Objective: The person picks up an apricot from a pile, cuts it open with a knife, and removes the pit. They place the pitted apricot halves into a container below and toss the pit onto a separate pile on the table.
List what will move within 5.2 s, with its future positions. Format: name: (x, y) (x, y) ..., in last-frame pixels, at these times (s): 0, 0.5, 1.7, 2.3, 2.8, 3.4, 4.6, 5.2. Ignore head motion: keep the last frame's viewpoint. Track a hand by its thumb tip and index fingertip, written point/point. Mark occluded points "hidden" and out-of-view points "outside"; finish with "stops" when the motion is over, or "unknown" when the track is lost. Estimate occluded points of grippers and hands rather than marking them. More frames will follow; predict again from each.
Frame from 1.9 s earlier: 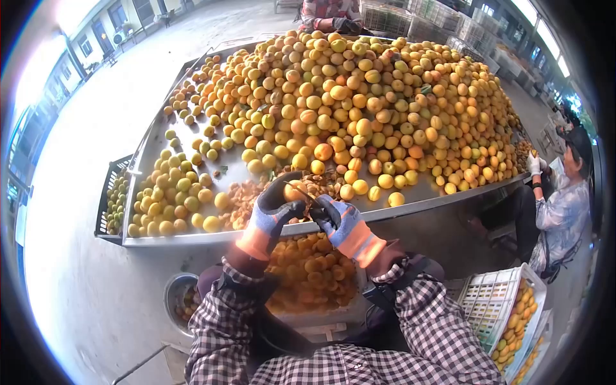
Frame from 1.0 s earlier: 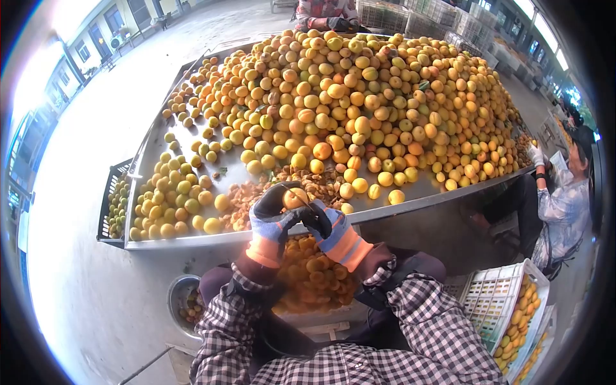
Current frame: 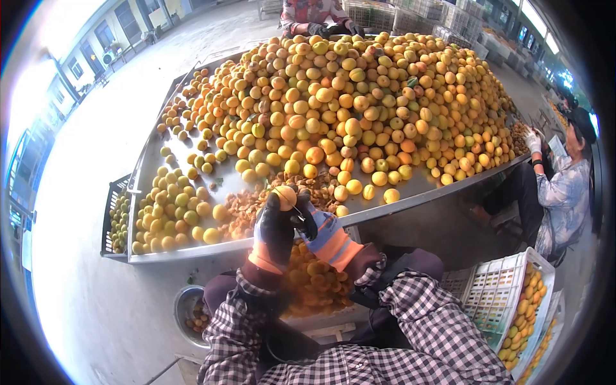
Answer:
small curved knife: (297, 213) (297, 210) hidden (319, 185) (319, 177) (321, 174) (353, 158) (392, 132)
orange-yellow apricot: (284, 198) (285, 199) (296, 199) (302, 200) (290, 201) (297, 206) (314, 212) hidden
left hand: (269, 195)/(293, 190) (272, 193)/(292, 197) (292, 195)/(300, 201) (302, 209)/(302, 196) (300, 209)/(295, 191) (301, 213)/(300, 195) (314, 215)/(315, 201) (292, 210)/(293, 204)
right hand: (296, 220)/(292, 204) (292, 224)/(294, 212) (300, 219)/(302, 180) (314, 200)/(305, 177) (309, 201)/(308, 188) (305, 172)/(307, 160) (339, 153)/(330, 164) (376, 131)/(372, 134)

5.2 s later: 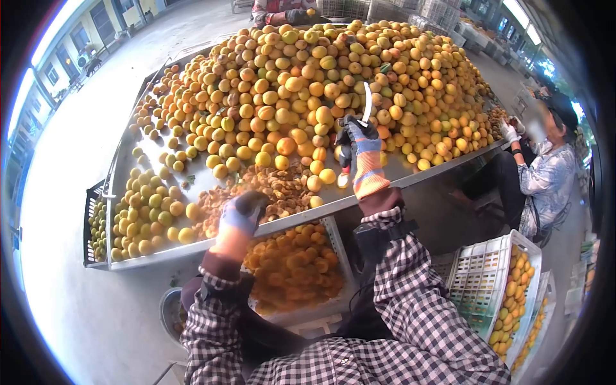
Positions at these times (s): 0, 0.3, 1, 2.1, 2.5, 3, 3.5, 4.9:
small curved knife: (365, 117) (349, 148) (320, 132) (268, 196) (269, 193) (269, 198) (271, 196) hidden
yellow apricot: hidden hidden (297, 153) (255, 193) (249, 189) (253, 190) (257, 190) (262, 185)
left hand: (263, 204)/(265, 198) (284, 224)/(289, 218) (275, 203)/(266, 183) (269, 201)/(264, 184) (257, 196)/(260, 181) (250, 191)/(258, 178) (257, 196)/(263, 182) (257, 184)/(265, 177)
right hand: (348, 117)/(344, 121) (339, 151)/(346, 146) (297, 145)/(307, 141) (274, 215)/(268, 201) (279, 212)/(275, 195) (275, 216)/(273, 201) (272, 214)/(273, 200) (266, 206)/(268, 180)

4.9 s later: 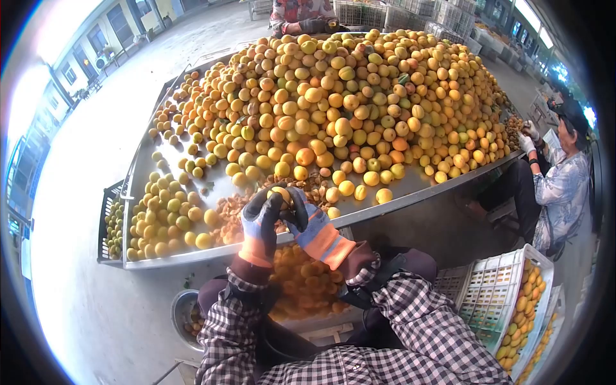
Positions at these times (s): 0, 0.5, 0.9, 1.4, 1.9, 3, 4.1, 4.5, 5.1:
small curved knife: hidden (291, 203) (295, 195) (294, 192) (294, 198) (291, 203) (342, 173) (326, 174) (335, 176)
round yellow apricot: (346, 188) (346, 188) (346, 188) (346, 188) (346, 188) (346, 188) (346, 187) (311, 195) (273, 195)
left hand: (275, 195)/(284, 188) (272, 205)/(281, 191) (276, 210)/(273, 186) (277, 202)/(274, 189) (276, 200)/(282, 198) (260, 190)/(265, 192) (307, 259)/(305, 253) (296, 214)/(288, 193) (277, 204)/(267, 188)
right hand: (284, 217)/(286, 191) (284, 219)/(287, 193) (290, 205)/(286, 197) (284, 206)/(285, 193) (286, 203)/(285, 184) (279, 208)/(286, 199) (347, 192)/(349, 174) (315, 197)/(314, 185) (329, 187)/(337, 173)

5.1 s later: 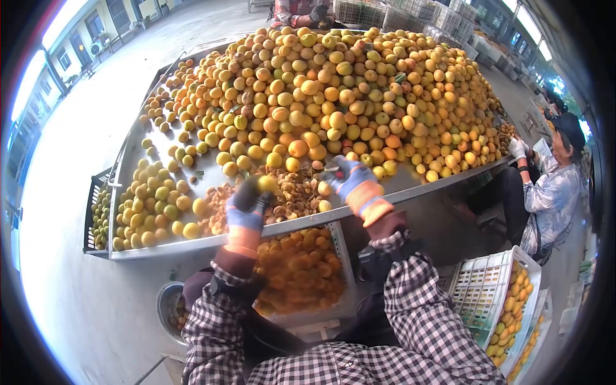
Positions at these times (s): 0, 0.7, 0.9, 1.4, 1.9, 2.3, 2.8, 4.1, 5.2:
small curved knife: (329, 168) (331, 164) (309, 188) (307, 189) (291, 189) (284, 197) (279, 204) stops
oval yellow apricot: hidden (327, 184) (295, 198) (282, 197) (271, 193) (267, 196) (265, 203) (266, 200) (271, 194)
left hand: (269, 194)/(260, 177) (249, 191)/(247, 179) (290, 202)/(287, 187) (290, 202)/(284, 186) (280, 204)/(271, 178) (278, 207)/(271, 183) (276, 216)/(271, 191) (278, 206)/(275, 188) (267, 198)/(278, 185)
right hand: (323, 179)/(331, 165) (332, 188)/(335, 164) (304, 204)/(299, 184) (295, 205)/(296, 184) (297, 205)/(295, 195) (297, 212)/(291, 201) (290, 221)/(286, 208) (285, 217)/(281, 202) (281, 219)/(276, 202)

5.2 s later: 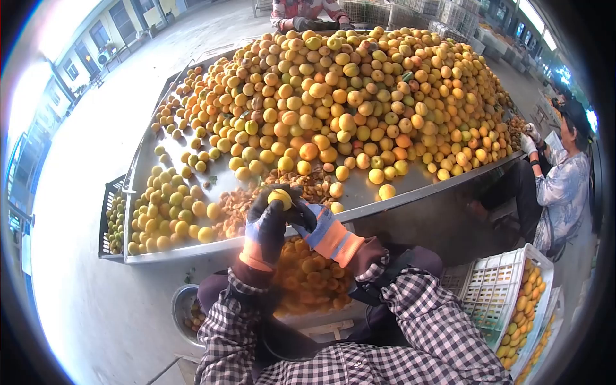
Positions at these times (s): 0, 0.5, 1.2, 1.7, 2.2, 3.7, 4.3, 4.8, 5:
small curved knife: (292, 205) (294, 201) hidden hidden (311, 179) (354, 157) (356, 138) (373, 138) (387, 142)
oval yellow apricot: (279, 199) (283, 194) (282, 191) (285, 192) (275, 194) (308, 213) (274, 201) (294, 209) (300, 218)
left hand: (277, 202)/(287, 189) (272, 191)/(292, 181) (271, 190)/(288, 188) (285, 195)/(288, 188) (273, 200)/(280, 184) (312, 221)/(313, 204) (282, 207)/(276, 196) (292, 216)/(286, 207) (286, 208)/(279, 203)
right hand: (291, 222)/(286, 206) (289, 217)/(291, 199) (285, 210)/(293, 194) (285, 216)/(285, 184) (300, 194)/(302, 176) (342, 154)/(331, 158) (339, 137)/(334, 135) (358, 138)/(351, 137) (373, 142)/(369, 140)

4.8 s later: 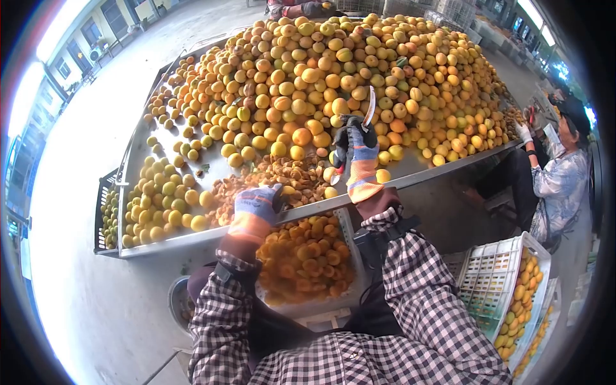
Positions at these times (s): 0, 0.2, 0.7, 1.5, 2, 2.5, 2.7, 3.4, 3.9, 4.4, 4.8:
small curved knife: (367, 120) (381, 124) (331, 161) (303, 174) (288, 184) (286, 190) (282, 184) (284, 185) (285, 184) (283, 181) hidden
oval yellow apricot: (287, 193) (294, 202) (315, 229) hidden hidden hidden hidden hidden hidden hidden hidden
dull yellow apricot: (329, 174) (329, 174) (337, 159) (275, 183) (272, 184) (272, 187) (269, 181) (271, 182) (273, 181) (278, 176) (276, 176)
left hand: (285, 201)/(279, 192) (279, 192)/(272, 188) (308, 230)/(308, 222) (286, 187)/(279, 167) (283, 192)/(278, 171) (279, 192)/(279, 176) (273, 185)/(276, 169) (277, 190)/(277, 171) (271, 183)/(275, 171) (275, 177)/(291, 185) (277, 179)/(278, 170)
right hand: (351, 120)/(345, 119) (367, 124)/(363, 123) (329, 175)/(339, 161) (299, 191)/(297, 171) (298, 202)/(292, 190) (288, 210)/(281, 195) (289, 201)/(286, 187) (288, 207)/(285, 189) (286, 205)/(285, 183) (283, 201)/(283, 188) (285, 198)/(292, 174)

